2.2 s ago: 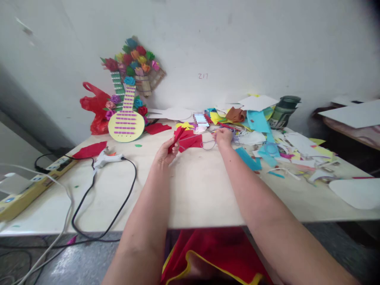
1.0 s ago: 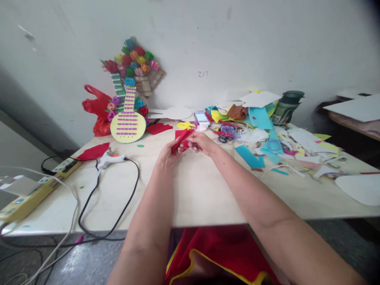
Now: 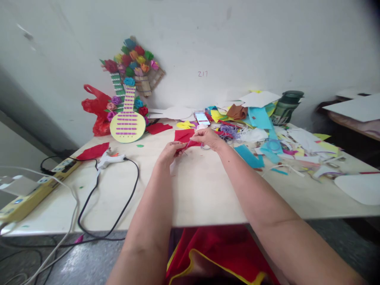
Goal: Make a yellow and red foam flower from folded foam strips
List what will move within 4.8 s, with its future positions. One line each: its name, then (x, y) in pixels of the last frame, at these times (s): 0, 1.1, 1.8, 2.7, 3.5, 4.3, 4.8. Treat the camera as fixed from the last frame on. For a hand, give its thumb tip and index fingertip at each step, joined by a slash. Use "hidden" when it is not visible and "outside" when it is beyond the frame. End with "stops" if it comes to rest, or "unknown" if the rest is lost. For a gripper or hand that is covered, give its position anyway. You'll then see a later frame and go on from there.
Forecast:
pleated red foam strip: (186, 146) (190, 144) (189, 144) (184, 138) stops
left hand: (188, 144)/(184, 148) (189, 145)/(186, 147) (187, 144)/(187, 146) (184, 138)/(182, 141) stops
right hand: (191, 139)/(193, 140) (194, 141)/(197, 143) (191, 145)/(195, 145) (188, 141)/(188, 141) (188, 143)/(188, 143) (185, 141)/(187, 145) (188, 140)/(187, 141)

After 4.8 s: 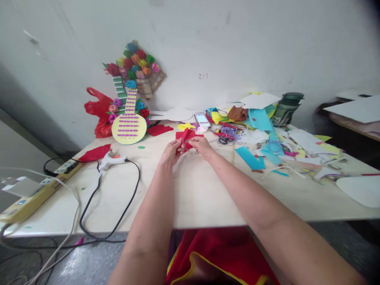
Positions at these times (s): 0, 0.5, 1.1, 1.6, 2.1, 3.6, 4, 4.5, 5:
thin white string: (190, 152) (192, 153) (184, 154) (182, 154) (183, 151) (190, 150) stops
left hand: (184, 139)/(182, 143) (187, 141)/(185, 144) (182, 139)/(179, 144) (182, 140)/(181, 145) (183, 147)/(183, 150) (183, 140)/(181, 142) (186, 140)/(185, 144) (179, 139)/(185, 144) (188, 146)/(184, 142)
right hand: (188, 141)/(188, 143) (188, 141)/(190, 143) (186, 144)/(188, 147) (184, 147)/(184, 150) (187, 145)/(187, 146) (185, 140)/(185, 141) (186, 138)/(187, 142) (186, 140)/(190, 144) (186, 141)/(189, 145)

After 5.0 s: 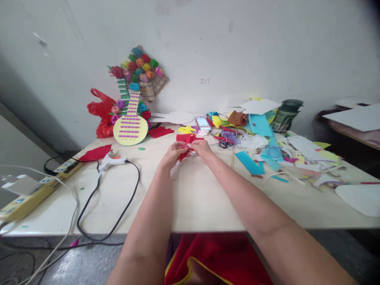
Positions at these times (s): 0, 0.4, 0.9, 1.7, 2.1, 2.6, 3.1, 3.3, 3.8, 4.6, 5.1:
pleated red foam strip: (186, 148) (187, 146) (182, 144) (179, 143) (182, 145) (183, 148) (183, 146) (181, 145) (182, 144) (179, 144) (176, 143)
thin white string: (191, 153) (192, 153) (188, 153) (187, 154) (188, 154) (189, 155) (189, 155) (189, 154) (190, 148) (186, 143) (182, 146)
left hand: (189, 149)/(185, 145) (191, 149)/(189, 146) (183, 144)/(183, 144) (182, 144)/(181, 145) (184, 146)/(185, 146) (186, 148)/(186, 146) (186, 146)/(186, 146) (183, 144)/(183, 145) (181, 144)/(183, 143) (179, 144)/(180, 142) (178, 141)/(178, 141)
right hand: (187, 144)/(190, 148) (187, 145)/(191, 148) (187, 144)/(186, 146) (188, 143)/(188, 147) (186, 142)/(187, 146) (186, 143)/(188, 148) (187, 142)/(188, 148) (187, 145)/(191, 149) (193, 134)/(191, 141) (189, 142)/(189, 141) (182, 150)/(182, 150)

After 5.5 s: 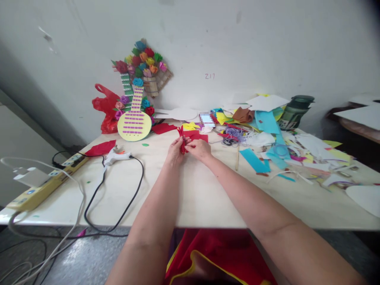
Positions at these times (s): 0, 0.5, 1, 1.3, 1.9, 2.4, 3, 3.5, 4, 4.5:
pleated red foam strip: (182, 139) (185, 142) (186, 142) (186, 142) (185, 142) (185, 143) (187, 143) (189, 145) stops
thin white string: (186, 142) hidden hidden hidden hidden hidden (194, 146) (196, 146) (195, 149) hidden
left hand: (184, 137)/(184, 137) (186, 137)/(185, 139) (190, 138)/(187, 140) (189, 138)/(186, 140) (188, 138)/(186, 140) (187, 138)/(185, 140) (188, 140)/(189, 141) (191, 140)/(191, 141) (192, 140)/(191, 144) (192, 141)/(191, 144)
right hand: (187, 146)/(186, 147) (190, 147)/(187, 147) (191, 146)/(190, 147) (190, 146)/(189, 148) (189, 148)/(188, 148) (189, 147)/(188, 148) (194, 144)/(191, 144) (194, 143)/(194, 143) (193, 143)/(192, 145) (193, 144)/(192, 146)

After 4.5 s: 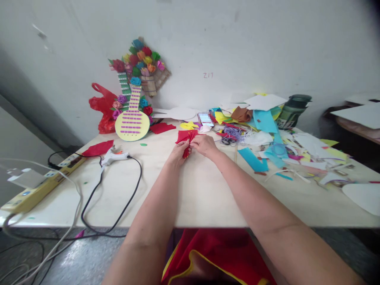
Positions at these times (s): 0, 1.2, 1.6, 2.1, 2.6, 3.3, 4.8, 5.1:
thin white string: hidden (194, 143) (196, 147) (192, 152) (193, 152) (193, 153) (187, 145) (186, 145)
right hand: (191, 143)/(190, 145) (195, 132)/(197, 138) (200, 127)/(206, 137) (190, 138)/(198, 142) (191, 139)/(197, 142) (193, 140)/(198, 143) (184, 138)/(191, 145) (185, 139)/(190, 145)

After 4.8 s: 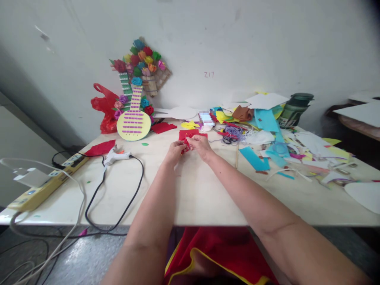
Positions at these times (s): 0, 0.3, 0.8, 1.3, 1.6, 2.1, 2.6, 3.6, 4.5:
pleated red foam strip: (186, 145) (186, 146) (188, 146) (198, 150) (198, 150) (198, 151) (204, 150) (188, 138) (193, 145)
thin white string: (188, 144) (187, 145) (188, 143) (197, 146) (195, 144) (192, 143) (203, 144) (194, 141) (198, 147)
left hand: (189, 146)/(187, 146) (189, 144)/(185, 144) (190, 151)/(188, 148) (197, 155)/(197, 154) (198, 155)/(196, 154) (197, 156)/(197, 155) (205, 155)/(201, 153) (187, 141)/(187, 139) (197, 145)/(195, 145)
right hand: (185, 138)/(192, 145) (186, 138)/(191, 144) (187, 138)/(191, 143) (194, 136)/(194, 140) (192, 137)/(192, 141) (190, 139)/(189, 142) (200, 136)/(199, 137) (196, 138)/(201, 143) (197, 132)/(200, 139)

